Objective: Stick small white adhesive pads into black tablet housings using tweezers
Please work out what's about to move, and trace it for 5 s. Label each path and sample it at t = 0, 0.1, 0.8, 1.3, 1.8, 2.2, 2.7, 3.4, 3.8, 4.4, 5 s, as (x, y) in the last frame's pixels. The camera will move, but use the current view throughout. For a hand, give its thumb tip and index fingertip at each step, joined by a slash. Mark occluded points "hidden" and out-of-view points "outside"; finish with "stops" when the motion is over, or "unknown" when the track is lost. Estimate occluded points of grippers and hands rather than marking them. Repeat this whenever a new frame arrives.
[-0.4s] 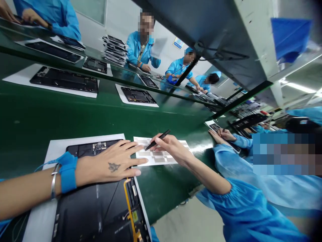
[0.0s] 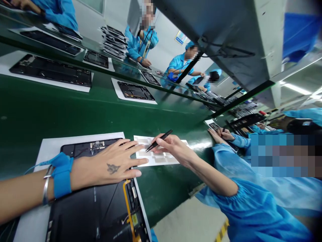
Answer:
black tablet housing on white sheet: (96, 198) (96, 198) (96, 198) (102, 200) (104, 198) (103, 198) (103, 199) (103, 198) (103, 197) (104, 197) (102, 193)
black tweezers: (159, 141) (158, 140) (156, 141) (150, 128) (125, 130) (124, 129) (124, 129) (127, 131) (119, 139) (117, 142) (138, 131)
small white adhesive pad: hidden hidden (142, 153) (127, 138) (113, 145) (114, 145) (114, 145) (114, 146) stops
left hand: (140, 173)/(147, 162) (140, 173)/(147, 162) (139, 173)/(147, 163) (104, 144)/(106, 143) (87, 148)/(100, 149) (89, 148)/(100, 150) (88, 148)/(100, 149) (87, 148)/(104, 147) (87, 148)/(102, 147) (86, 148)/(102, 147) (83, 149)/(107, 147)
right hand: (154, 139)/(150, 143) (153, 139)/(149, 144) (152, 138)/(150, 145) (146, 124)/(141, 129) (117, 125)/(123, 137) (117, 125)/(123, 138) (116, 125)/(123, 139) (117, 128)/(118, 136) (109, 140)/(107, 144) (108, 143)/(104, 146) (133, 128)/(131, 135)

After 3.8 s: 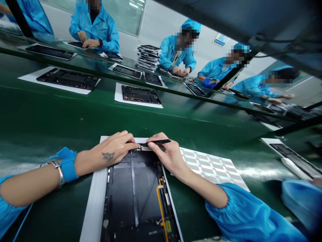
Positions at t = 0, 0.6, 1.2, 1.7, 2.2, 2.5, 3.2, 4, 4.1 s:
black tweezers: (157, 143) (156, 145) (173, 138) (174, 140) (171, 139) (171, 140) (146, 144) (153, 151) (151, 157)
right hand: (149, 142)/(146, 146) (148, 145)/(143, 147) (170, 134)/(165, 141) (168, 135)/(163, 141) (166, 136)/(161, 142) (165, 136)/(161, 142) (147, 145)/(147, 149) (153, 149)/(147, 150) (151, 155)/(143, 153)

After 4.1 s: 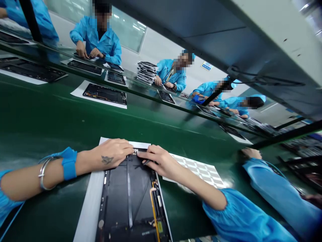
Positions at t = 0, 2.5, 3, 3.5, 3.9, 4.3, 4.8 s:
black tablet housing on white sheet: (131, 198) (142, 102) stops
black tablet housing on white sheet: (105, 94) (76, 82) (95, 120) (131, 193) (129, 198) stops
black tweezers: (146, 161) hidden (224, 145) (195, 159) (184, 155) stops
left hand: (127, 153)/(133, 155) (69, 64)/(66, 58) unknown

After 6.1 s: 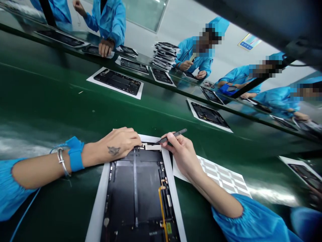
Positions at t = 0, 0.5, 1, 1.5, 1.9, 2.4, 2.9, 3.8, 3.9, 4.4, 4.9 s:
black tablet housing on white sheet: (139, 194) (139, 193) (139, 194) (138, 192) (138, 190) (138, 191) (137, 189) (136, 187) (136, 187) (136, 190) (139, 194)
black tweezers: (170, 137) (171, 136) (170, 136) (169, 138) (162, 144) (162, 146) (177, 140) (175, 141) (175, 141) hidden hidden
left hand: (135, 142)/(140, 146) (135, 142)/(139, 146) (136, 143)/(140, 146) (133, 141)/(143, 145) (135, 142)/(140, 145) (133, 141)/(139, 146) (134, 145)/(146, 147) (132, 144)/(147, 147) (131, 144)/(147, 147) (138, 142)/(155, 146) (132, 141)/(138, 147)
right hand: (167, 132)/(165, 144) (167, 132)/(165, 144) (167, 132)/(164, 143) (163, 134)/(161, 141) (157, 143)/(152, 144) (156, 145)/(149, 145) (175, 135)/(169, 141) (172, 137)/(167, 142) (172, 137)/(167, 142) (174, 137)/(166, 141) (147, 145)/(144, 147)

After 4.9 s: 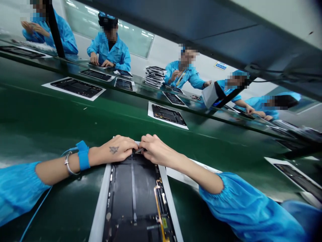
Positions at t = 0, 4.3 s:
black tablet housing on white sheet: (138, 195) (68, 87)
black tablet housing on white sheet: (169, 116) (139, 200)
left hand: (130, 147)/(136, 153) (146, 241)/(165, 210)
right hand: (144, 151)/(141, 153) (213, 145)/(202, 144)

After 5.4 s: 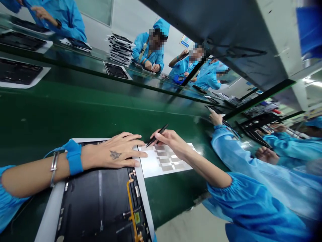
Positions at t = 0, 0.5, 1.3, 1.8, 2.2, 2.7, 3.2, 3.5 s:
black tablet housing on white sheet: (101, 198) (101, 198) (105, 201) (107, 197) stops
black tweezers: (157, 136) (157, 136) (139, 127) (126, 126) stops
small white adhesive pad: hidden (147, 149) (121, 145) (117, 145) stops
left hand: (139, 165)/(147, 157) (138, 165)/(147, 158) (100, 143)/(104, 143) (100, 146)/(106, 147) (100, 146)/(106, 147) (100, 146)/(106, 146) (100, 147)/(105, 148) (97, 147)/(110, 145)
right hand: (153, 133)/(151, 140) (153, 134)/(151, 140) (133, 124)/(132, 133) (118, 123)/(127, 136) (117, 123)/(126, 135) stops

